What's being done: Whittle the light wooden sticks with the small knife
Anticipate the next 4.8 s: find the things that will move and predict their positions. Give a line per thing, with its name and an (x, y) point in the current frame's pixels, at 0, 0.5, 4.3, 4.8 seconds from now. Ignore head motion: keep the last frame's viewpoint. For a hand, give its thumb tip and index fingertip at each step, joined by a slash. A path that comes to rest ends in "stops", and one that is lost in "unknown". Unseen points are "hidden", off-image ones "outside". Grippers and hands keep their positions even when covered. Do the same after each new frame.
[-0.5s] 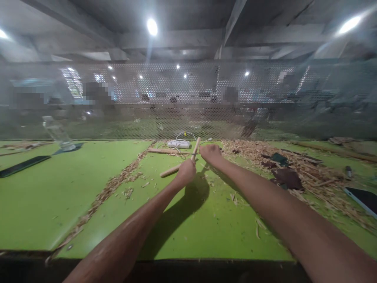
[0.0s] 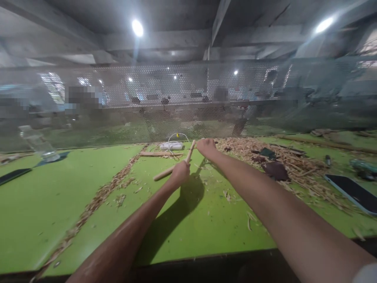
small knife: (196, 148) hidden hidden (195, 158)
left hand: (187, 165)/(189, 171) (191, 163)/(192, 168) (197, 164)/(196, 167) (196, 164)/(192, 167)
right hand: (200, 146)/(199, 150) (229, 142)/(227, 146) (217, 139)/(220, 140) (202, 155)/(203, 157)

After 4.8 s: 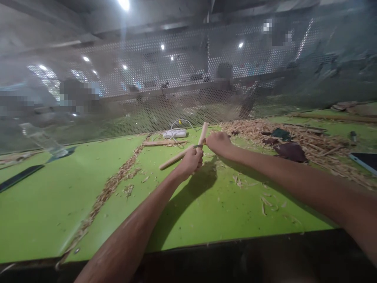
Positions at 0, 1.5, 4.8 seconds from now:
light wooden stick: (200, 144) (205, 147) (215, 145)
small knife: (202, 145) (209, 140) hidden
left hand: (203, 151)/(200, 154) (208, 155)/(204, 158) (219, 153)/(211, 156)
right hand: (209, 140)/(210, 143) (216, 141)/(216, 143) (240, 132)/(245, 132)

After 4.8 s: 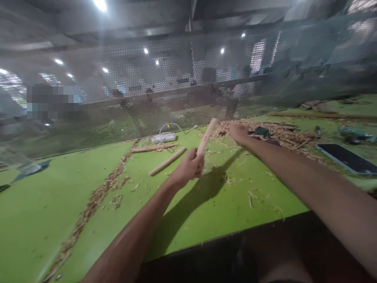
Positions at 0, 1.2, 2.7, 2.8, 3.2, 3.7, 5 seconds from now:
small knife: hidden (199, 147) (219, 126) (202, 144) (199, 145) hidden (223, 132)
left hand: (207, 153)/(199, 157) (200, 150)/(198, 155) (201, 152)/(194, 162) (202, 153)/(194, 162) (199, 151)/(193, 159) (206, 155)/(199, 164) (208, 158)/(200, 167)
right hand: (226, 132)/(230, 132) (205, 145)/(205, 150) (221, 129)/(223, 134) (211, 142)/(212, 146) (209, 143)/(208, 146) (232, 129)/(234, 131) (228, 130)/(230, 133)

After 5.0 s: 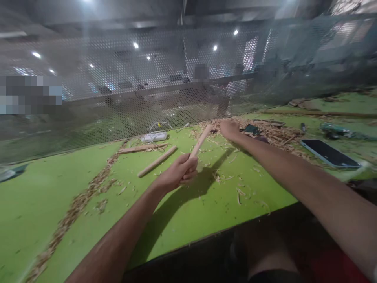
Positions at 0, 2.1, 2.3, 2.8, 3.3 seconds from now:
small knife: (216, 130) hidden (215, 127) (203, 139) (200, 140)
left hand: (199, 157)/(191, 167) (203, 158)/(195, 167) (196, 155)/(192, 163) (193, 149)/(199, 154) (200, 151)/(202, 160)

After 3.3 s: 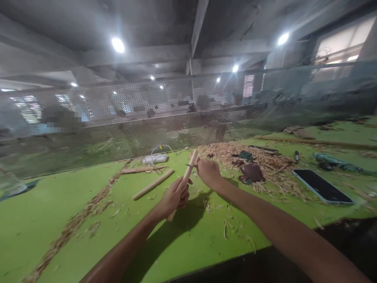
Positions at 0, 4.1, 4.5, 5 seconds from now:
light wooden stick: (184, 181) (175, 179) stops
small knife: (193, 165) (184, 167) (185, 168) hidden
left hand: (189, 177)/(192, 185) (180, 177)/(180, 181) (181, 179)/(180, 182) (179, 181)/(178, 181)
right hand: (200, 165)/(199, 167) (190, 169)/(192, 170) (193, 165)/(194, 167) unknown

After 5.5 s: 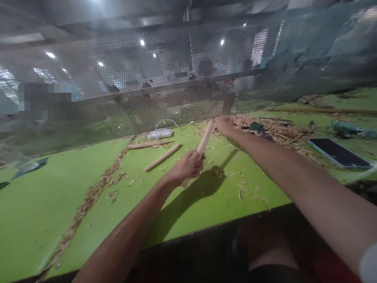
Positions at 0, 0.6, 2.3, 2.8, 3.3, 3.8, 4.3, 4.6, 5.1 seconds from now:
light wooden stick: (199, 151) (184, 157) (188, 162) (189, 161) (193, 163) (189, 163) (180, 156) (184, 152) (187, 153)
small knife: hidden (201, 134) hidden hidden hidden (192, 149) (199, 133) stops
left hand: (198, 153)/(198, 158) (193, 152)/(192, 159) (197, 153)/(192, 160) (196, 156)/(195, 162) (201, 159)/(202, 165) (198, 150)/(196, 157) (185, 141)/(193, 153) (189, 146)/(184, 162) (192, 152)/(186, 165)

